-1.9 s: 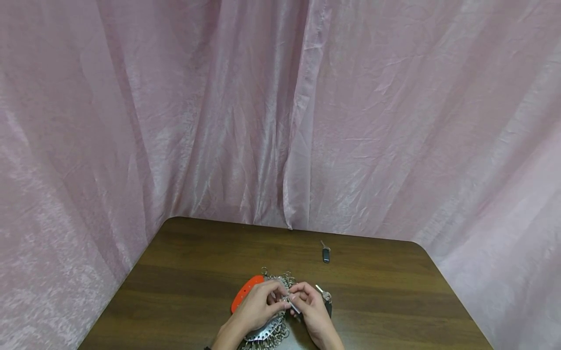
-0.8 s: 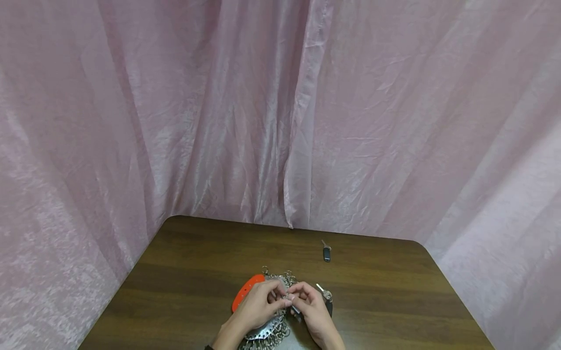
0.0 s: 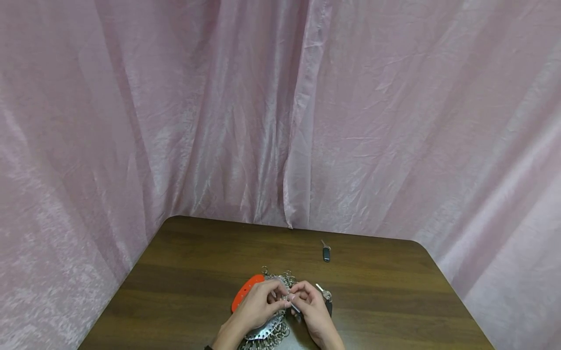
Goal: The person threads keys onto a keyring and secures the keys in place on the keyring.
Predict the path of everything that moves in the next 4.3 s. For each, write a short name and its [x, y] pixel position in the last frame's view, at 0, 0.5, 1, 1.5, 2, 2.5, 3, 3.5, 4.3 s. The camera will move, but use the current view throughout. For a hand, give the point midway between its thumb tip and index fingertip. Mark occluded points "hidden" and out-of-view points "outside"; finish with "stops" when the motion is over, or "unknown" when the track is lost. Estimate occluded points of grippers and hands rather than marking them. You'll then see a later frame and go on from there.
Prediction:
left hand: [286, 299] [285, 300] [287, 296] [285, 299] [286, 301] [286, 301] [284, 295] [281, 257] [274, 267]
right hand: [286, 293] [286, 293] [287, 292] [288, 291] [288, 293] [288, 292] [290, 297] [298, 279] [295, 268]

